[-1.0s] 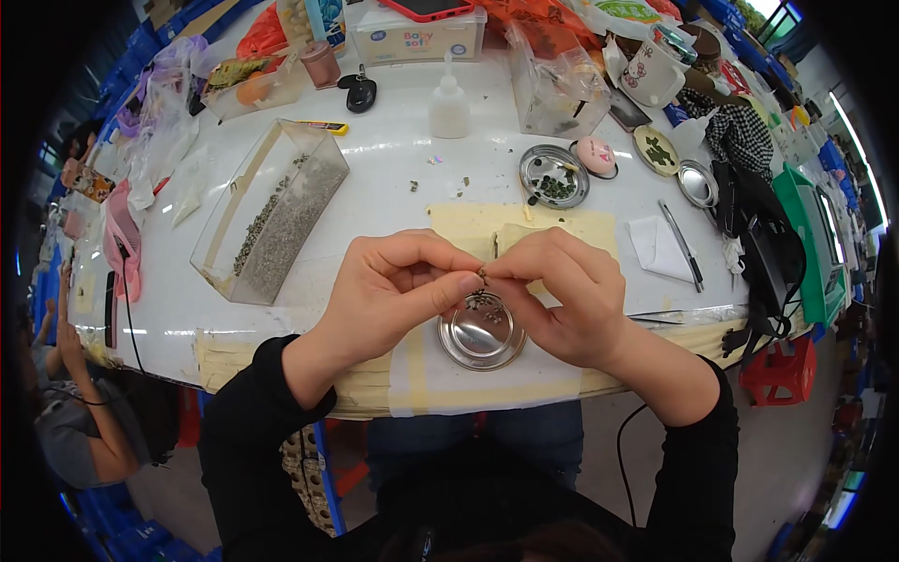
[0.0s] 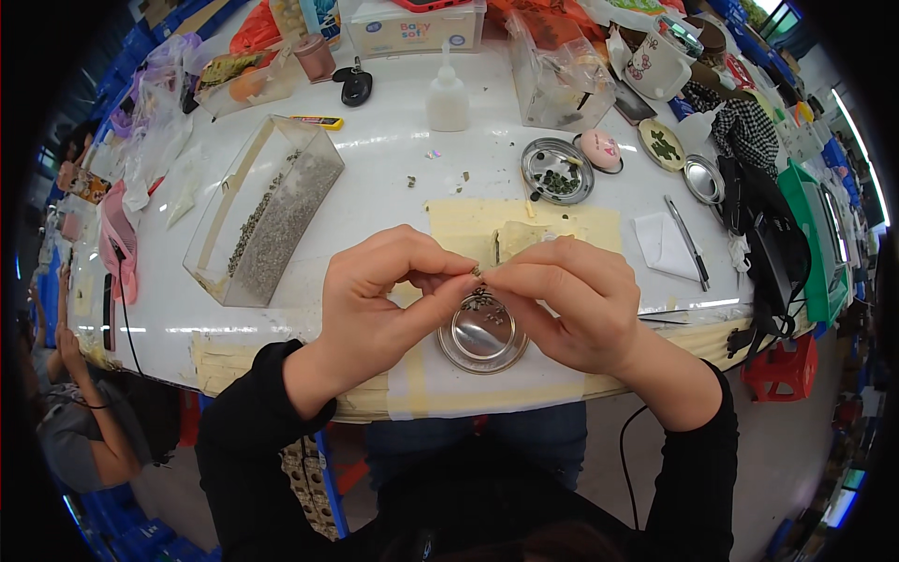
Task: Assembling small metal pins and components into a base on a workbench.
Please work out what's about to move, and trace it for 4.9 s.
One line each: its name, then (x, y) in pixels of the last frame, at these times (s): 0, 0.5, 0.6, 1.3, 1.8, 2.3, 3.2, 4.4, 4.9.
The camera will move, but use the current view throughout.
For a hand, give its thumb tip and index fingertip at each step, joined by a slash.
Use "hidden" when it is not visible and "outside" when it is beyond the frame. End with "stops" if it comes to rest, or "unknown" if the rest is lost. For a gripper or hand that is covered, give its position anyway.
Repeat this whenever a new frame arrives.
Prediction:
small metal jewelry base: (476, 273) (473, 278) (475, 278) (478, 279) (483, 279) (480, 281) (496, 304) stops
thin metal pin: hidden hidden hidden hidden hidden hidden (563, 287) hidden (530, 304)
left hand: (466, 287)/(467, 270) (466, 293)/(460, 280) (466, 292)/(460, 279) (472, 294)/(469, 286) (462, 294)/(472, 280) (465, 288)/(471, 275) (474, 316)/(481, 299) (476, 320)/(486, 304) (481, 318)/(488, 305)
right hand: (503, 292)/(499, 276) (494, 295)/(490, 275) (493, 294)/(490, 276) (491, 292)/(495, 281) (502, 287)/(496, 270) (601, 210)/(606, 199) (565, 288)/(567, 270) unknown

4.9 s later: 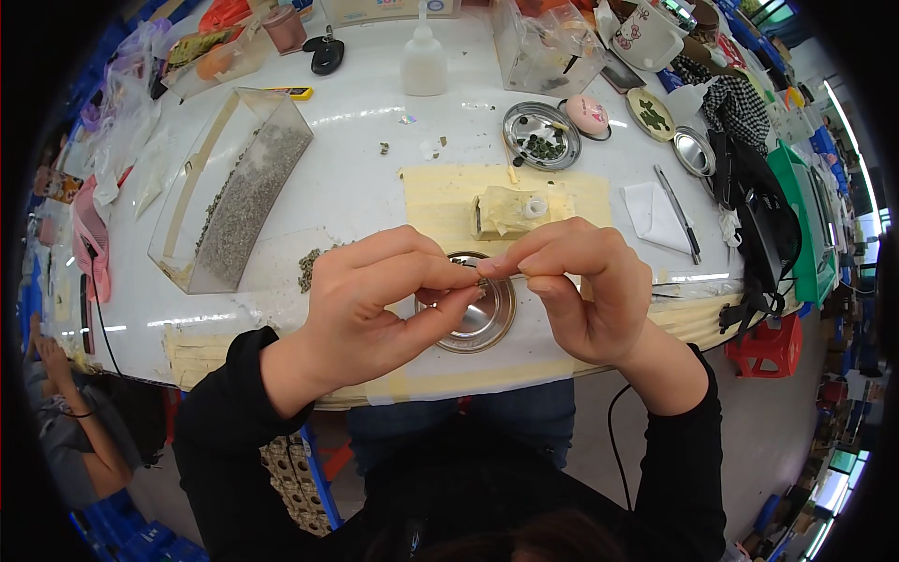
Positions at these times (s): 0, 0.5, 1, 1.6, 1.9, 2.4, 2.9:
thin metal pin: (517, 277) (520, 274) (553, 182) hidden hidden hidden hidden
right hand: (528, 276)/(531, 263) (534, 276)/(536, 259) (562, 185)/(575, 182) (501, 281)/(479, 289) (489, 281)/(477, 287) (489, 279)/(493, 273) (491, 266)/(482, 271)

